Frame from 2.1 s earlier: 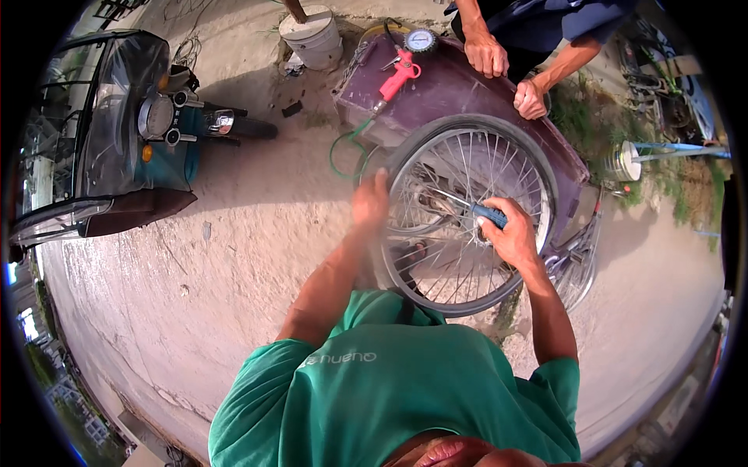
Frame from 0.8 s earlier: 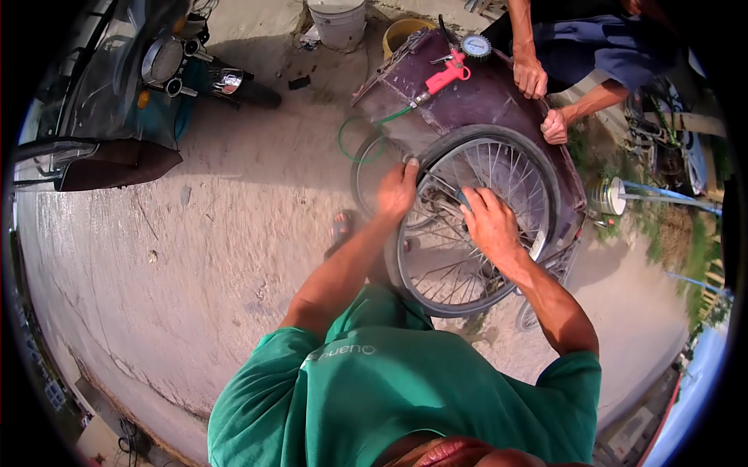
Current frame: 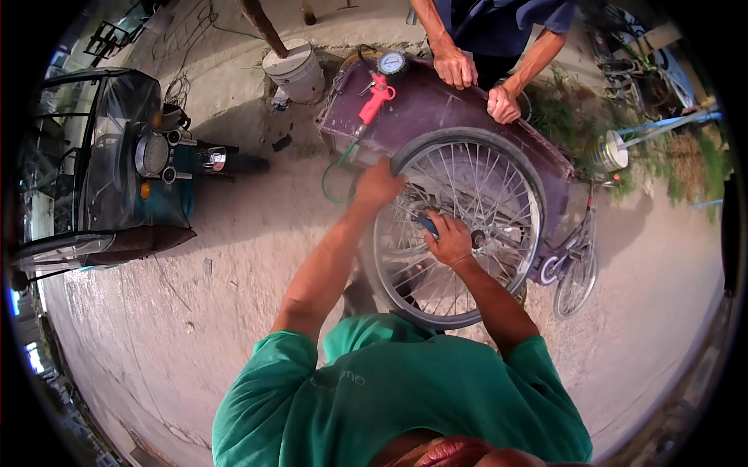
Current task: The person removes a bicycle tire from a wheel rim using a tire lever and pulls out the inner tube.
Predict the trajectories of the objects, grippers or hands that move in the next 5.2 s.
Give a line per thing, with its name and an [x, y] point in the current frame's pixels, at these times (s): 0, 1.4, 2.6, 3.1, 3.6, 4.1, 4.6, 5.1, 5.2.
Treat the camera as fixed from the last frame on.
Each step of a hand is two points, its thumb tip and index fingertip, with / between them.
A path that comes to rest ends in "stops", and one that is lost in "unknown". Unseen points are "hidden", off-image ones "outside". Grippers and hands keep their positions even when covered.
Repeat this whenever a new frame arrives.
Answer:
blue-handled tire lever: [423, 221] [475, 207] [394, 174] [430, 217] [422, 214] [431, 200] [461, 231] [395, 185] [387, 172]
left hand: [406, 179]/[389, 163] [370, 197]/[368, 208] [373, 196]/[380, 205] [380, 193]/[375, 195] [406, 181]/[392, 163] [364, 219]/[365, 228] [368, 204]/[368, 215] [373, 198]/[382, 207] [375, 195]/[384, 204]
right hand: [427, 232]/[430, 211] [479, 214]/[483, 197] [404, 173]/[401, 164] [434, 229]/[436, 207] [428, 228]/[432, 208] [431, 214]/[439, 197] [467, 240]/[468, 223] [406, 188]/[402, 174] [394, 178]/[391, 167]

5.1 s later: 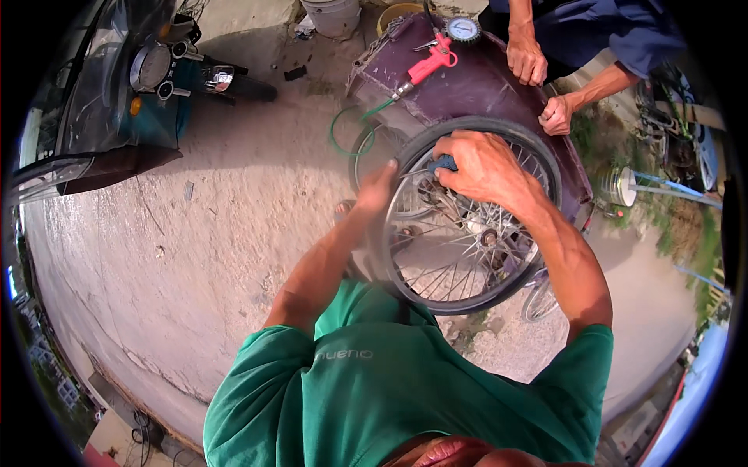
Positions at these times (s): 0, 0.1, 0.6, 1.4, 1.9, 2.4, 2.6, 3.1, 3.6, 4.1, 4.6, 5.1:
blue-handled tire lever: [435, 166] [430, 149] [419, 148] [444, 200] [449, 193] [492, 199] [494, 229] [441, 144] [449, 175] [454, 198] [441, 192] [440, 189]
left hand: [391, 163]/[395, 173] [395, 161]/[400, 171] [400, 156]/[404, 168] [433, 160]/[418, 142] [403, 164]/[390, 154] [394, 166]/[385, 178] [389, 160]/[386, 171] [401, 153]/[402, 162] [405, 152]/[403, 162] [406, 154]/[401, 161] [420, 153]/[412, 128] [375, 171]/[361, 171]
right hand: [447, 174]/[445, 156] [436, 159]/[435, 144] [429, 161]/[428, 145] [448, 216]/[457, 195] [449, 211]/[460, 192] [487, 215]/[501, 201] [496, 241]/[508, 224] [449, 157]/[448, 139] [422, 142]/[428, 125] [458, 213]/[466, 192] [442, 212]/[456, 189] [435, 206]/[452, 184]

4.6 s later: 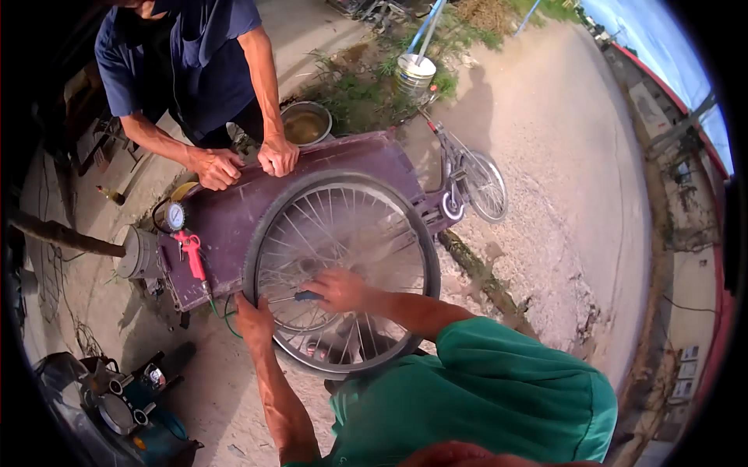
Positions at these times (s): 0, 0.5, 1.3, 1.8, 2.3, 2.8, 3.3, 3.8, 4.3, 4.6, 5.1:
blue-handled tire lever: [300, 297] [298, 295] [350, 292] [260, 304] [278, 297] [294, 291] [306, 292] [307, 289] [312, 275] [321, 298] [243, 322]
spoked bicycle wheel with tire: [341, 274] [343, 277] [340, 280] [340, 279] [338, 285] [333, 288] [330, 288] [336, 286] stops
left hand: [261, 297]/[241, 290] [261, 335]/[262, 340] [259, 322]/[266, 324] [257, 309]/[271, 305] [254, 307]/[267, 305] [252, 304]/[264, 304] [261, 285]/[250, 287] [263, 313]/[258, 315] [266, 326]/[279, 332] [262, 322]/[277, 320] [263, 317]/[277, 315]
right hand: [318, 302]/[303, 284] [312, 305]/[298, 284] [361, 300]/[352, 281] [271, 303]/[258, 290] [228, 310]/[223, 296] [309, 294]/[292, 281] [320, 298]/[310, 283] [317, 295]/[307, 279] [328, 284]/[322, 269] [335, 302]/[323, 285] [247, 315]/[240, 307]

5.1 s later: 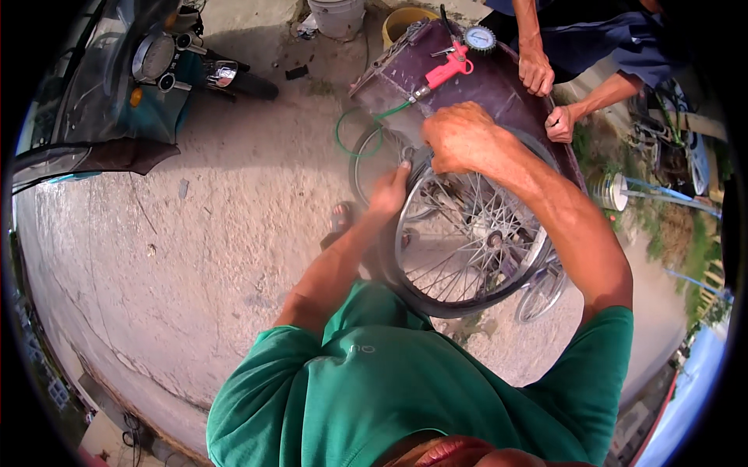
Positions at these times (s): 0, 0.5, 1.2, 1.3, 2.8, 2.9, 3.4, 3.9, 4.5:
blue-handled tire lever: [428, 156] [438, 161] [464, 201] [465, 199] [448, 186] [430, 138] [419, 62] [424, 65] [432, 69]
spoked bicycle wheel with tire: [471, 225] [472, 224] [476, 219] [477, 219] [491, 228] [491, 228] [475, 218] stops
left hand: [403, 164]/[403, 175] [411, 157]/[411, 167] [452, 153]/[433, 135] [454, 153]/[435, 133] [438, 176]/[428, 173] [427, 130]/[414, 128] [416, 71]/[406, 54] [412, 282]/[417, 271] [418, 297]/[404, 282]
right hand: [443, 160]/[440, 147] [455, 164]/[447, 151] [457, 217]/[470, 198] [457, 216]/[470, 196] [424, 226]/[452, 194] [425, 233]/[446, 205] [389, 296]/[403, 276] [393, 301]/[402, 287] [401, 301]/[407, 286]

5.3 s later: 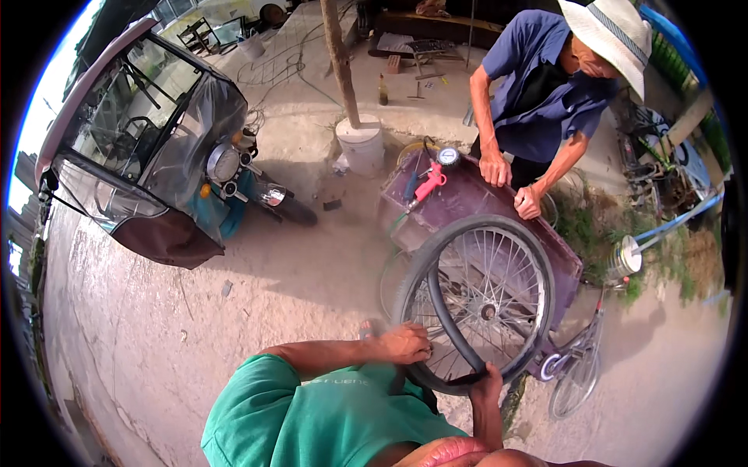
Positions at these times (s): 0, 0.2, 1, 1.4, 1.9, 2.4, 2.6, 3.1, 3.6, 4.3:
black rubber inner tube: [449, 325] [443, 319] [475, 362] [334, 374] [390, 286] [416, 288] [427, 284] [425, 273] [427, 266] [426, 274]
left hand: [425, 356]/[422, 347] [434, 341]/[435, 327] [395, 409]/[394, 399] [378, 382]/[385, 383] [337, 318]/[351, 317] [345, 299]/[367, 294] [363, 318]/[372, 319] [313, 289]/[338, 275] [401, 324]/[395, 321] [401, 328]/[398, 330]
right hand: [482, 363]/[478, 366] [448, 378]/[447, 385] [519, 334]/[505, 318] [216, 446]/[239, 414] [452, 352]/[463, 352] [459, 365]/[460, 369] [484, 338]/[471, 342] [510, 330]/[508, 331] [400, 361]/[421, 341] [405, 368]/[421, 351]

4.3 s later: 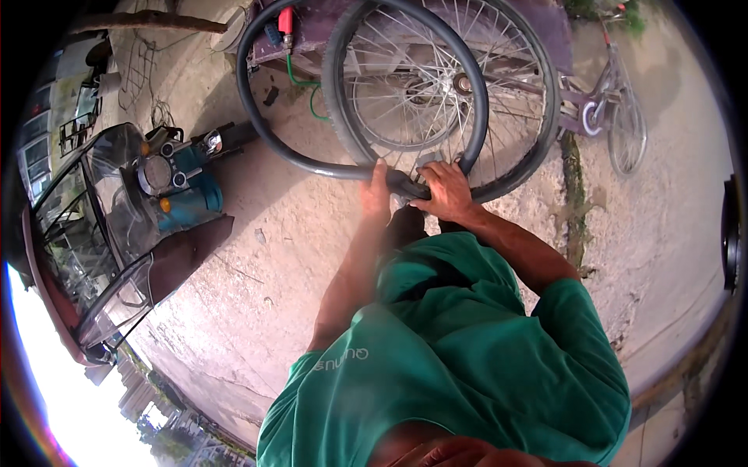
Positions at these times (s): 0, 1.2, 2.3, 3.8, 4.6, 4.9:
black rubber inner tube: [362, 90] [365, 89] [364, 90] [341, 78] [365, 44] [368, 43]
left hand: [382, 162]/[384, 165] [389, 171]/[396, 173] [273, 40]/[262, 51] [439, 213]/[448, 190] [441, 213]/[445, 201] [437, 220]/[443, 198]
right hand: [417, 202]/[421, 173] [430, 208]/[431, 177] [461, 206]/[454, 178] [465, 196]/[450, 198] [450, 212]/[454, 196] [449, 211]/[455, 198]

